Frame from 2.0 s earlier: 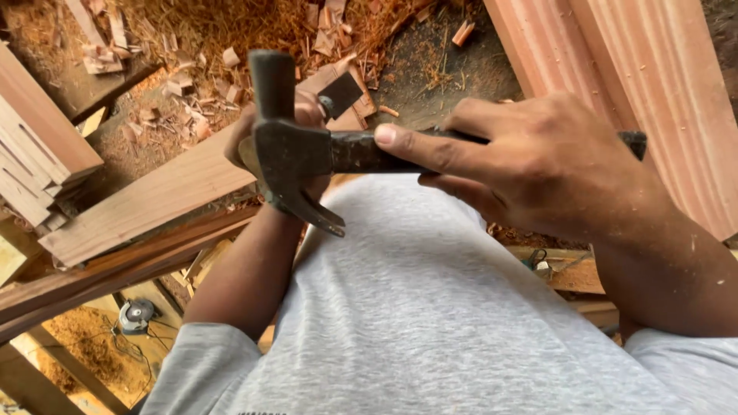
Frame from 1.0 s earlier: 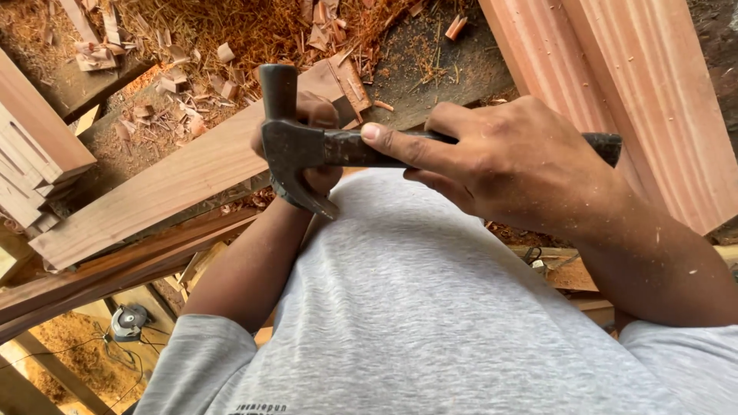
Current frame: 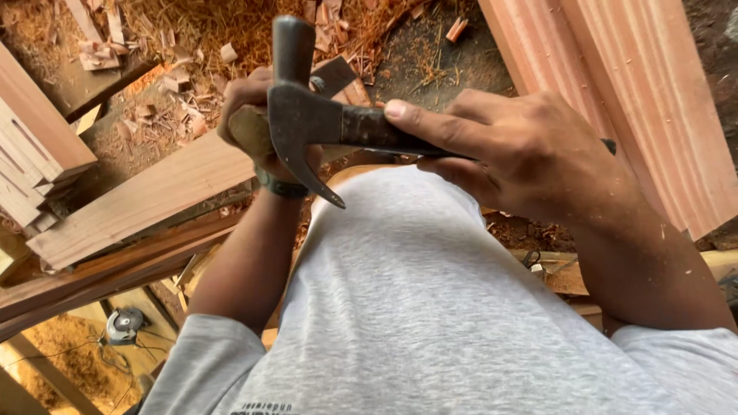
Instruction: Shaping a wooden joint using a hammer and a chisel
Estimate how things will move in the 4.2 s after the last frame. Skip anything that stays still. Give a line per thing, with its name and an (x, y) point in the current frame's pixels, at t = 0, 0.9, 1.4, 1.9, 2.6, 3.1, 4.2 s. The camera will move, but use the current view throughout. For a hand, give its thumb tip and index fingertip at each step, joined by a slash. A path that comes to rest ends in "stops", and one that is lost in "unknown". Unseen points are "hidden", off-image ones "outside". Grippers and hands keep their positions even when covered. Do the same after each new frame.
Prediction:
black claw hammer: (381, 128) (424, 52) (398, 28) (422, 74) stops
wooden-handled chisel: (294, 101) (189, 62) (294, 66) (535, 82) (448, 116) (356, 96) (436, 111)
long wooden board with tenon: (196, 173) (196, 173) (196, 173) (196, 173) (187, 165) (173, 167) (162, 164)
left hand: (318, 139)/(292, 102) (155, 31)/(188, 60) (400, 164)/(404, 142) (317, 165)/(290, 81) (274, 151)/(294, 100) (267, 137)/(292, 105) (301, 122)/(313, 82)
right hand: (428, 163)/(399, 108) (440, 102)/(441, 47) (411, 69)/(405, 65) (506, 106)/(503, 79) (411, 135)/(427, 118) (334, 105)/(344, 98) (411, 122)/(424, 101)

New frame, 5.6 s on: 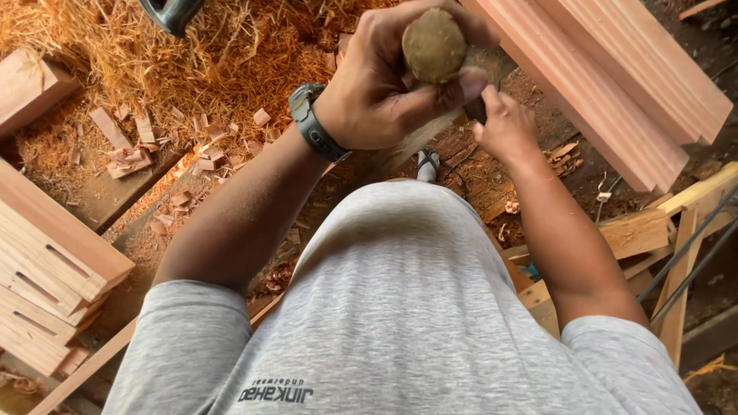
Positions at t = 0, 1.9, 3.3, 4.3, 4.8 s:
black claw hammer: (474, 108) (539, 137) (603, 164) (491, 181) (467, 174)
wooden-handled chisel: (434, 46) hidden (408, 87) (383, 103) (372, 110)
right hand: (480, 123)/(483, 99) (518, 175)/(523, 178) (580, 202)/(609, 167) (542, 225)/(558, 163) (529, 219)/(547, 162)

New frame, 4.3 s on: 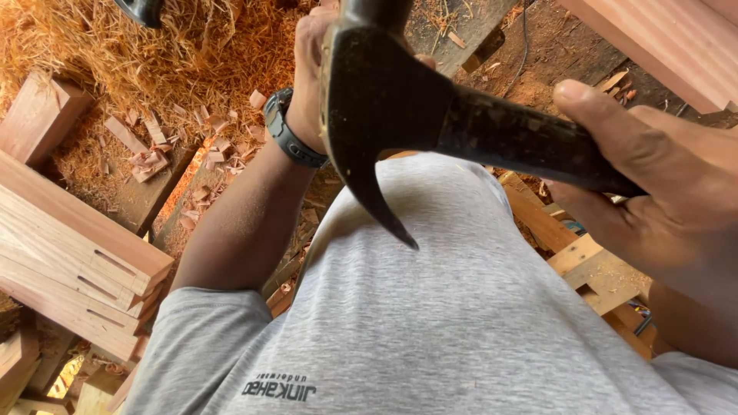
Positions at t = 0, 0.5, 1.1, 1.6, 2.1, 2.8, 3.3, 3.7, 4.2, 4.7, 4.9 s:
black claw hammer: (484, 124) (464, 121) (482, 120) (483, 117) (455, 129) (460, 124) (465, 123) (523, 95) (562, 99) (480, 86) outside
wooden-handled chisel: (342, 52) (333, 63) (327, 65) (322, 67) (324, 78) (330, 70) (329, 69) (337, 51) (347, 67) (356, 83) (342, 57)
left hand: (379, 45)/(367, 67) (422, 68)/(400, 75) (420, 60)/(392, 79) (406, 65)/(389, 71) (411, 70)/(389, 83) (414, 69)/(389, 79) (403, 62)/(379, 79) (392, 62)/(378, 57) (399, 61)/(368, 89) (408, 85)/(387, 90) (412, 36)/(391, 60)
right hand: (554, 169)/(563, 86) (540, 164)/(551, 88) (545, 169)/(567, 85) (542, 166)/(558, 88) (533, 162)/(533, 92) (533, 167)/(533, 94) (531, 162)/(529, 94) (553, 157)/(574, 81) (593, 170)/(612, 76) (522, 139)/(531, 70) (510, 77)/(519, 40)

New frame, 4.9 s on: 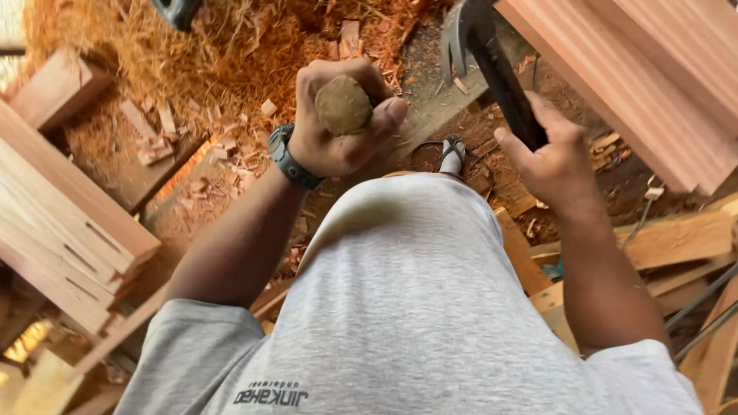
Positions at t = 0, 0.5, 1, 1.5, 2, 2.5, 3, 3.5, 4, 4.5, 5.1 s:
black claw hammer: (498, 71) (460, 50) stops
wooden-handled chisel: (344, 105) (332, 76) (473, 41) (516, 96) (458, 194) (443, 183) (441, 177) (437, 176) (443, 182) stops
long wooden board with tenon: (144, 314) (144, 314) (144, 314) (230, 224) (258, 206) (279, 197) (287, 196) (289, 198) (292, 197) stops
left hand: (405, 100)/(386, 113) (411, 14)/(398, 14) (469, 151)/(445, 70) (339, 166)/(345, 140) (357, 182)/(362, 130) (357, 185)/(364, 137) (361, 184)/(364, 136) (358, 186)/(365, 138) (361, 186)/(365, 138) (368, 188)/(365, 139) (360, 188)/(364, 140)
right hand: (498, 135)/(511, 103) (471, 91)/(481, 64) (469, 37)/(449, 37) (502, 95)/(499, 49) (455, 199)/(443, 174) (439, 188)/(430, 173) (436, 179)/(429, 169) (430, 177)/(426, 167) (443, 185)/(435, 172) (441, 183)/(433, 174) (437, 183)/(429, 173)

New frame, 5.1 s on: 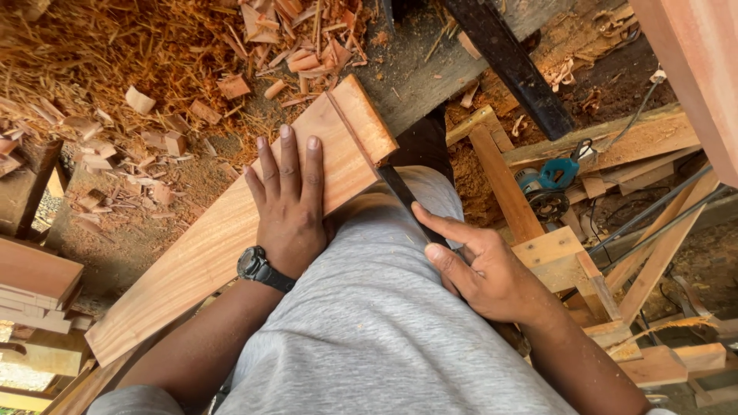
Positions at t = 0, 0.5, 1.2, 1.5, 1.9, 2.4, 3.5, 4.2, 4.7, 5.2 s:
wooden-handled chisel: (438, 242) (438, 249) (576, 228) (609, 203) (599, 187) (571, 186) (568, 67) (496, 112) (423, 96) (515, 103)
long wooden board with tenon: (233, 225) (229, 230) (120, 297) (123, 303) (115, 324) (121, 323) (139, 268) (166, 282) (156, 314) (163, 300)
left hand: (319, 204)/(313, 141) (316, 205)/(313, 139) (245, 141)/(214, 135) (248, 138)/(197, 143) (222, 84)/(199, 99) (256, 139)/(173, 106) (255, 124)/(215, 93) (318, 150)/(263, 127) (395, 155)/(338, 104) (322, 137)/(214, 55)
right hand: (429, 249)/(414, 207) (440, 243)/(434, 185) (551, 220)/(588, 129) (581, 201)/(619, 101) (575, 200)/(614, 90) (564, 221)/(576, 103) (610, 102)/(561, 14) (533, 160)/(487, 67) (449, 170)/(433, 70) (512, 157)/(517, 87)

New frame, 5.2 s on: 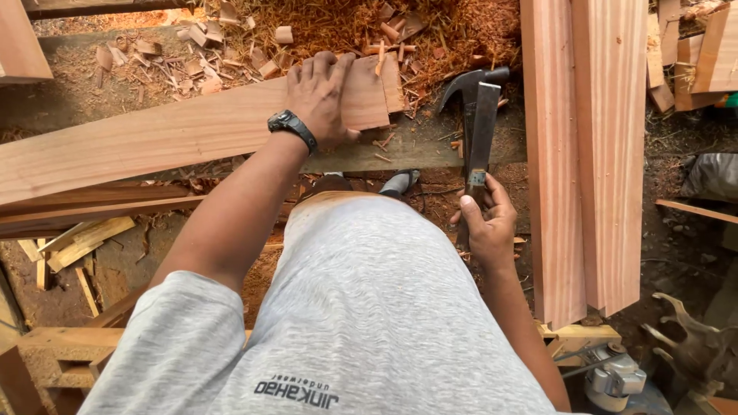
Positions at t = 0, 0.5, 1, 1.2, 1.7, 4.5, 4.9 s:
wooden-handled chisel: (476, 175) (487, 182) (414, 92) (393, 73) (408, 69) (412, 46) (421, 85)
long wooden board with tenon: (190, 130) (178, 140) (75, 155) (54, 148) (78, 126) (34, 100) (34, 142)
left hand: (360, 138)/(351, 55) (352, 137)/(333, 57) (188, 177)/(148, 98) (167, 180)/(134, 104) (164, 178)/(136, 114) (94, 176)/(61, 98) (121, 138)/(113, 131)
right hand: (464, 199)/(478, 173) (467, 197)/(484, 181) (376, 112)/(402, 90) (356, 89)/(384, 85) (376, 68)/(393, 67) (372, 66)/(389, 45) (391, 90)/(403, 85)

